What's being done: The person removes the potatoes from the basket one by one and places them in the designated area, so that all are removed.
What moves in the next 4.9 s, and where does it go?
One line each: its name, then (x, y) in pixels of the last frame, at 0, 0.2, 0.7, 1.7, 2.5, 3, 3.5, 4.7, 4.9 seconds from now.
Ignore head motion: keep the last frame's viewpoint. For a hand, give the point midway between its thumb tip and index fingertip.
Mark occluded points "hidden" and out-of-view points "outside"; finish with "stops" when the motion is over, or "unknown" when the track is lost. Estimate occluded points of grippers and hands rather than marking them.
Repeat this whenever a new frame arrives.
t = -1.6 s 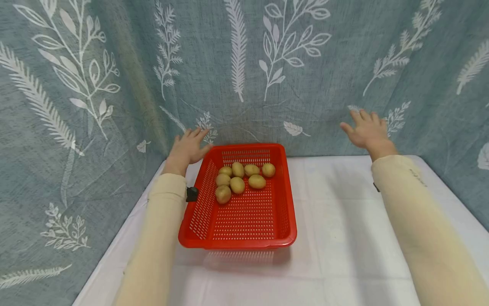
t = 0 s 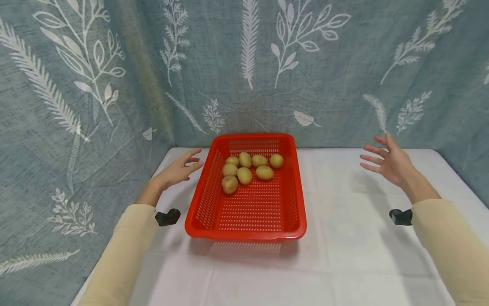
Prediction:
left hand: (194, 157) (195, 161) (200, 165) (201, 167) stops
right hand: (366, 134) (360, 138) (344, 143) (326, 128) (277, 125) (260, 126) (249, 139) (265, 152) (263, 158)

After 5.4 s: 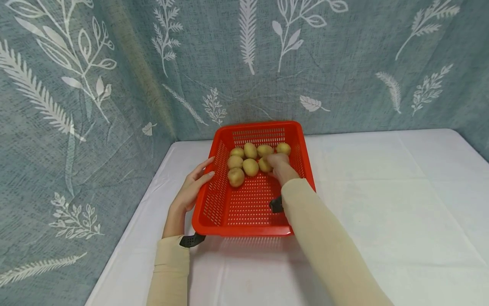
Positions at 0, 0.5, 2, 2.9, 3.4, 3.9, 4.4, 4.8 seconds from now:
small yellow potato: (266, 164) (266, 164) (263, 157) (268, 135) (286, 127) (309, 127) (322, 143) (325, 157)
right hand: (259, 156) (258, 158) (257, 149) (259, 130) (277, 121) (298, 121) (310, 136) (312, 150)

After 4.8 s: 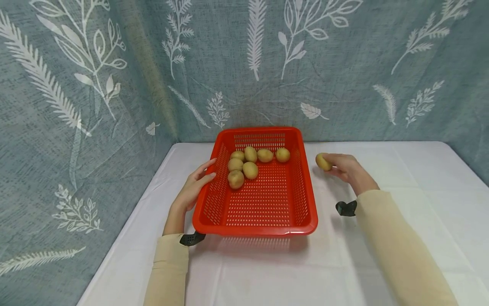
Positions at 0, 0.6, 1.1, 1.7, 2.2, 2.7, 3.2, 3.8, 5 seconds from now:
right hand: (312, 155) (313, 163) (317, 163) (329, 159) (337, 148) (333, 125) (308, 115) (278, 118) (257, 137)

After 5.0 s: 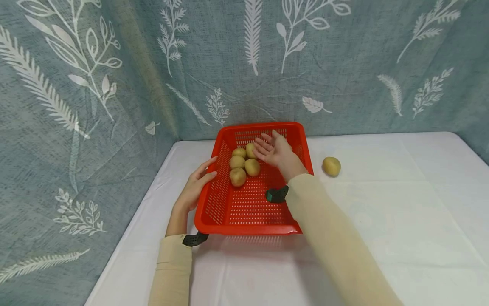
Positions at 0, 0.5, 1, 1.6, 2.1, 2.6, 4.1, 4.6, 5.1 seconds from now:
small yellow potato: (285, 150) (285, 150) (285, 150) (281, 147) (280, 147) (279, 146) (277, 120) (291, 115) (307, 109)
right hand: (258, 133) (268, 149) (275, 147) (276, 145) (273, 143) (273, 141) (270, 116) (284, 111) (298, 104)

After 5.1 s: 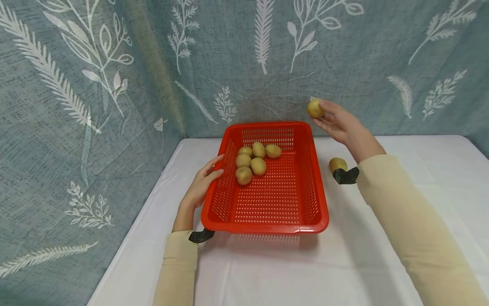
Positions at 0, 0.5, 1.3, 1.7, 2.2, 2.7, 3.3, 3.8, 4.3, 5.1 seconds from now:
small yellow potato: (316, 109) (343, 118) (362, 156) (358, 162) (357, 161) (358, 163) stops
right hand: (306, 104) (331, 112) (347, 149) (344, 156) (344, 153) (343, 157) (348, 153) (363, 152) (378, 148) (376, 118)

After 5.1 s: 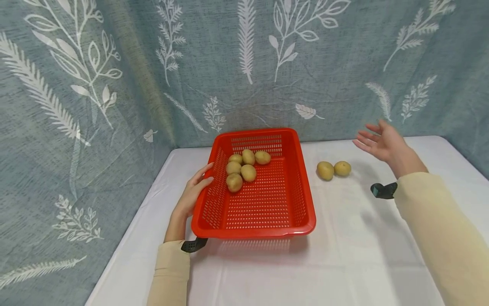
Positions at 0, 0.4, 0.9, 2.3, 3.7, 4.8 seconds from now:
right hand: (357, 122) (344, 115) (330, 107) (269, 119) (250, 136) (265, 147)

